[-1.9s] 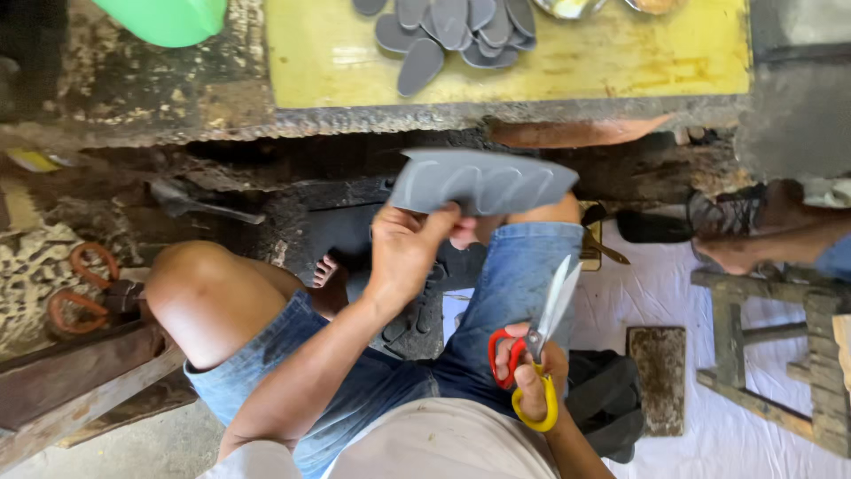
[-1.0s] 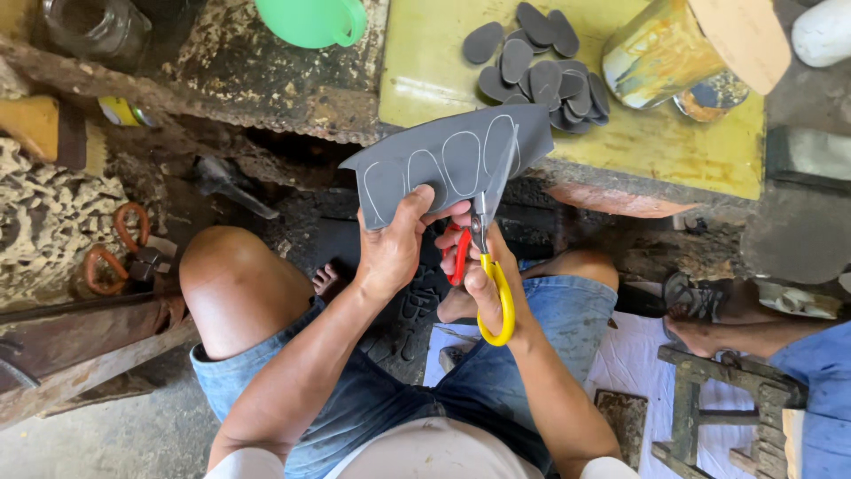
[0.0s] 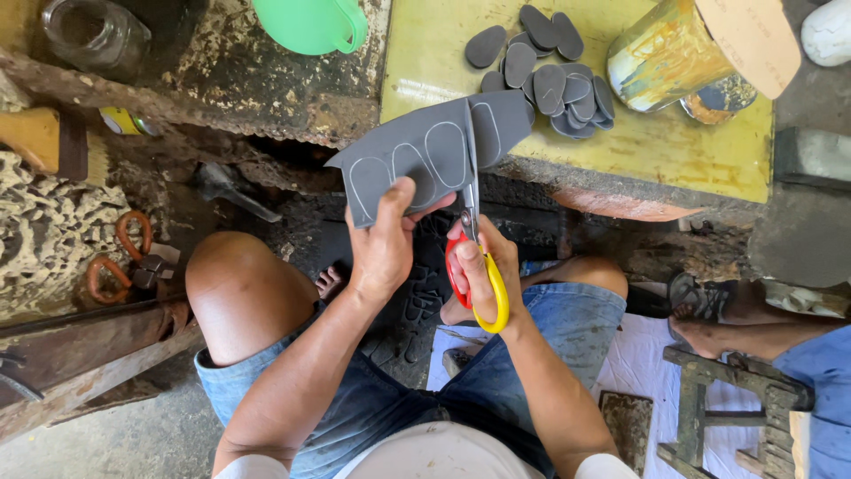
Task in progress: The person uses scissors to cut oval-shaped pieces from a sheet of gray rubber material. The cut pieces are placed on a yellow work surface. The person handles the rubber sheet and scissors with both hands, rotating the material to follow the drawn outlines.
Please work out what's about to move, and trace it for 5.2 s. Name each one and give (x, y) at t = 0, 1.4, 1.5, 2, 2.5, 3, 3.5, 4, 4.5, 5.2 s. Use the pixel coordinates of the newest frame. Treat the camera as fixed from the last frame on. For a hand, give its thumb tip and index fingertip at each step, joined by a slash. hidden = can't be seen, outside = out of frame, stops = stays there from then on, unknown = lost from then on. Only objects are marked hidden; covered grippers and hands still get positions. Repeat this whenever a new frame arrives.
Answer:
scissors with red and yellow handles: (472, 224) (465, 224) (470, 218) (485, 159) (466, 231) (462, 223) (464, 182) (528, 254) (550, 289) (554, 334)
gray rubber sheet with oval outlines: (428, 156) (422, 141) (426, 131) (403, 104) (436, 137) (434, 134) (429, 119) (445, 147) (502, 251) (523, 294)
left hand: (404, 172)/(413, 173) (415, 153)/(414, 158) (399, 136)/(406, 139) (384, 112)/(406, 130) (420, 141)/(437, 170) (418, 140)/(440, 176) (429, 124)/(442, 165) (448, 169)/(444, 185) (488, 249)/(491, 258) (520, 309)/(518, 297)
right hand: (464, 246)/(444, 245) (461, 248)/(444, 242) (465, 238)/(450, 239) (492, 170)/(462, 180) (461, 276)/(445, 230) (452, 245)/(439, 230) (463, 189)/(435, 201) (509, 267)/(494, 247) (535, 296)/(506, 288) (531, 348)/(528, 318)

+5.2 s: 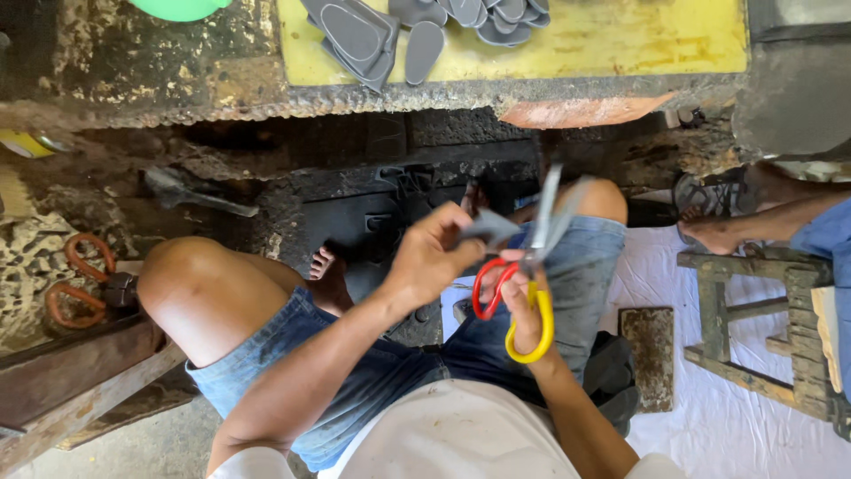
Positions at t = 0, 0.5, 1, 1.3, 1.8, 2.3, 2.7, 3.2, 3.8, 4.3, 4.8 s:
scissors with red and yellow handles: (532, 263) (535, 237) (470, 225) (462, 224) stops
gray rubber sheet with oval outlines: (488, 230) (475, 120) (433, 154) (428, 157) (431, 160) (426, 159) (432, 164) (429, 167) (422, 165) (428, 169) (431, 173)
left hand: (489, 246)/(484, 234) (472, 128)/(479, 133) (434, 167)/(438, 166) (432, 175)/(433, 173) (430, 176)/(432, 174) (430, 169)/(432, 171) (446, 177)/(449, 184) (427, 171)/(434, 185) (427, 177)/(434, 193) stops
right hand: (509, 283)/(505, 254) (528, 272)/(510, 224) (456, 275)/(446, 217) (448, 271)/(439, 215) (452, 271)/(441, 227) (451, 266)/(440, 240) (450, 267)/(437, 231) (447, 268)/(439, 245) (444, 278)/(433, 229) (451, 273)/(439, 245) (451, 270)/(439, 242)

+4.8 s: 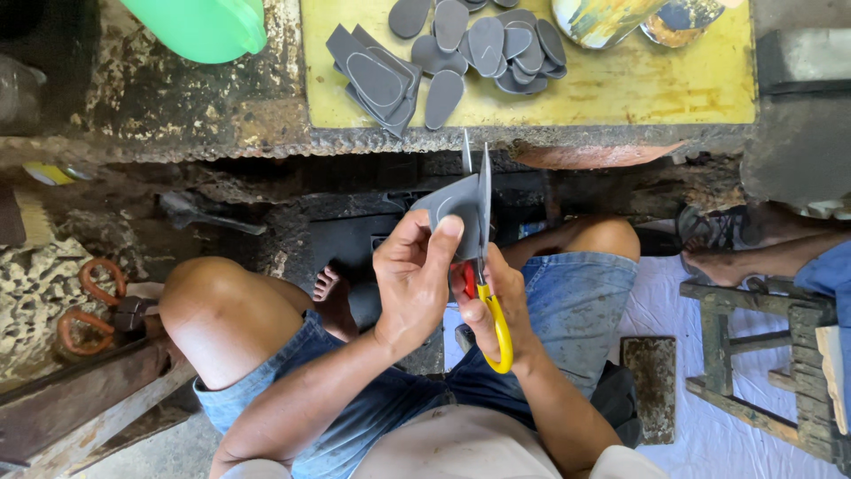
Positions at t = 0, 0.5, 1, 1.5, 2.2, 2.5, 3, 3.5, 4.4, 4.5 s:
scissors with red and yellow handles: (480, 266) (484, 264) (488, 264) (497, 261) stops
gray rubber sheet with oval outlines: (452, 216) (459, 219) (462, 219) (472, 224) (464, 220) (461, 223) (453, 222) (468, 214) stops
left hand: (452, 221)/(459, 233) (455, 223)/(462, 251) (450, 216)/(466, 238) (476, 222)/(484, 246) (474, 228)/(484, 236) (479, 228)/(486, 248) (464, 222)/(459, 245) (476, 222)/(479, 258) (488, 231)/(491, 239) (487, 231)/(491, 240)
right hand: (469, 313)/(455, 278) (480, 303)/(459, 238) (477, 310)/(463, 285) (492, 310)/(469, 269) (485, 316)/(468, 284) (484, 313)/(463, 268) (488, 317)/(464, 280) (488, 307)/(469, 281) (494, 309)/(468, 266) (493, 308)/(469, 266)

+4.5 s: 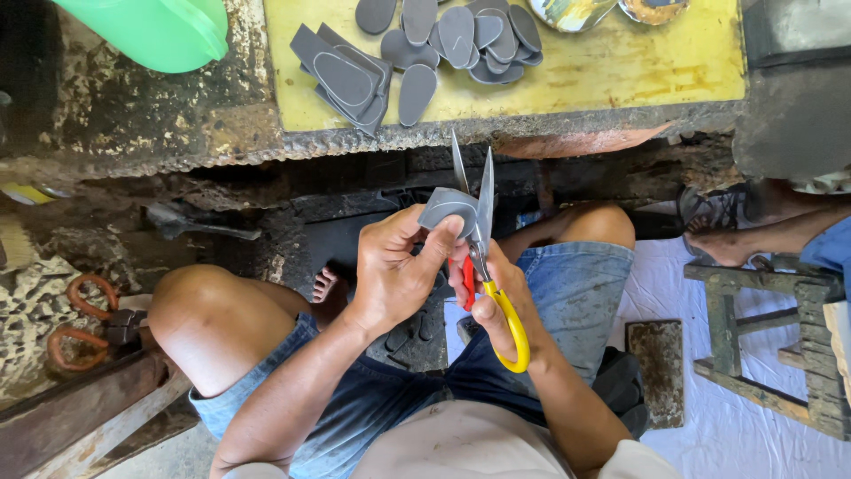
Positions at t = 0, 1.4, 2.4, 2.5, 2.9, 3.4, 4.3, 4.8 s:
gray rubber sheet with oval outlines: (449, 213) (446, 203) (441, 212) (443, 213) (447, 222) (450, 229) (458, 229) (458, 231)
left hand: (463, 228)/(468, 237) (443, 211)/(452, 223) (436, 206)/(443, 211) (440, 208)/(446, 211) (453, 216)/(459, 224) (450, 221)/(457, 235) (470, 232)/(475, 242) (466, 232)/(475, 236)
right hand: (474, 305)/(453, 263) (471, 312)/(452, 272) (460, 313)/(449, 284) (457, 311)/(446, 278) (460, 308)/(449, 280) (458, 311)/(445, 283) (475, 302)/(458, 263) (483, 305)/(462, 268)

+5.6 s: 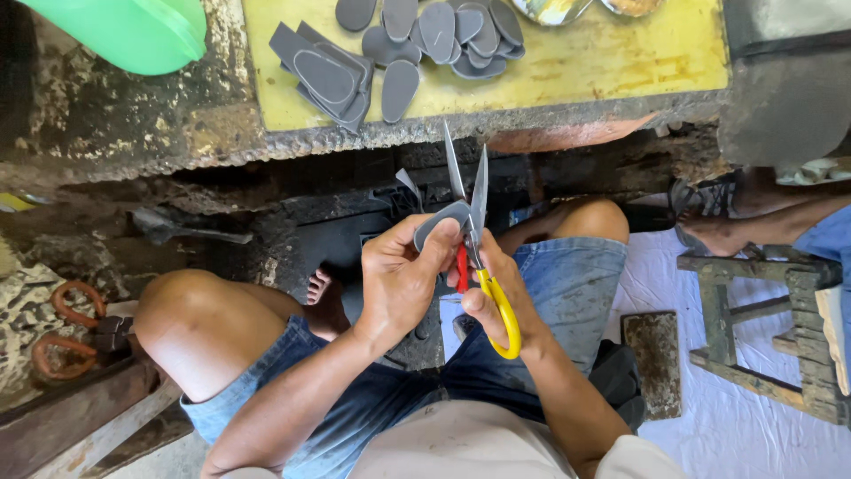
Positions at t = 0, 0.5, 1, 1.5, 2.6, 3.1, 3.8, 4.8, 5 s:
scissors with red and yellow handles: (473, 250) (471, 253) (468, 256) (468, 263) (491, 259) (495, 260) (488, 273) (492, 287) (475, 290)
gray rubber sheet with oval outlines: (441, 225) (433, 224) (431, 228) (425, 226) (432, 182) hidden hidden hidden hidden
small gray rubber piece with oval outline: (326, 77) (326, 77) (326, 77) (326, 77) (326, 77) (326, 77) (325, 77) (434, 237) (436, 250)
left hand: (455, 224)/(460, 238) (459, 218)/(464, 228) (461, 229)/(463, 233) (436, 229)/(439, 226) (443, 186)/(430, 150) (340, 23)/outside (327, 66)/(290, 12) (437, 247)/(436, 229) (444, 258)/(429, 238)
right hand: (464, 303)/(448, 250) (466, 306)/(445, 259) (467, 314)/(442, 260) (466, 318)/(448, 268) (481, 284)/(471, 270) (485, 285)/(474, 267) (479, 296)/(472, 272) (483, 336)/(475, 281) (464, 335)/(456, 300)

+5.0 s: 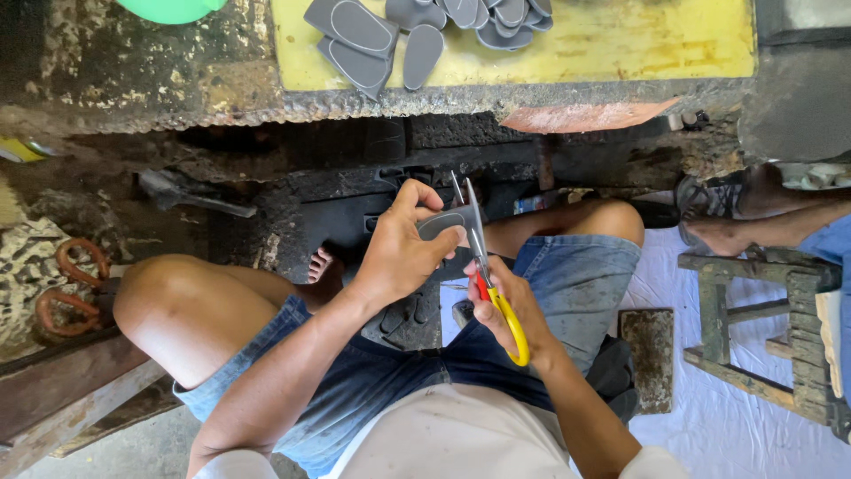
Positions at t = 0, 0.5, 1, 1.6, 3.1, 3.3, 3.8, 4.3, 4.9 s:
scissors with red and yellow handles: (484, 266) (508, 265) (551, 221) (460, 248) (455, 244) (456, 244) (455, 247) (461, 245) (461, 241)
small gray rubber piece with oval outline: (447, 225) (459, 255) (477, 221) (424, 176) (424, 183) (426, 184) (424, 186) (434, 194) (436, 202)
left hand: (455, 232)/(441, 212) (461, 256)/(464, 234) (496, 248)/(493, 230) (417, 183)/(427, 207) (427, 192)/(432, 213) (426, 195)/(430, 213) (427, 188)/(435, 205) (430, 197)/(433, 211) (446, 206)/(450, 222)
right hand: (472, 309)/(464, 276) (487, 283)/(485, 265) (494, 246)/(516, 220) (450, 304)/(442, 240) (443, 294)/(434, 253) (444, 291)/(434, 256) (441, 294)/(435, 260) (451, 289)/(438, 257) (452, 290)/(436, 249)

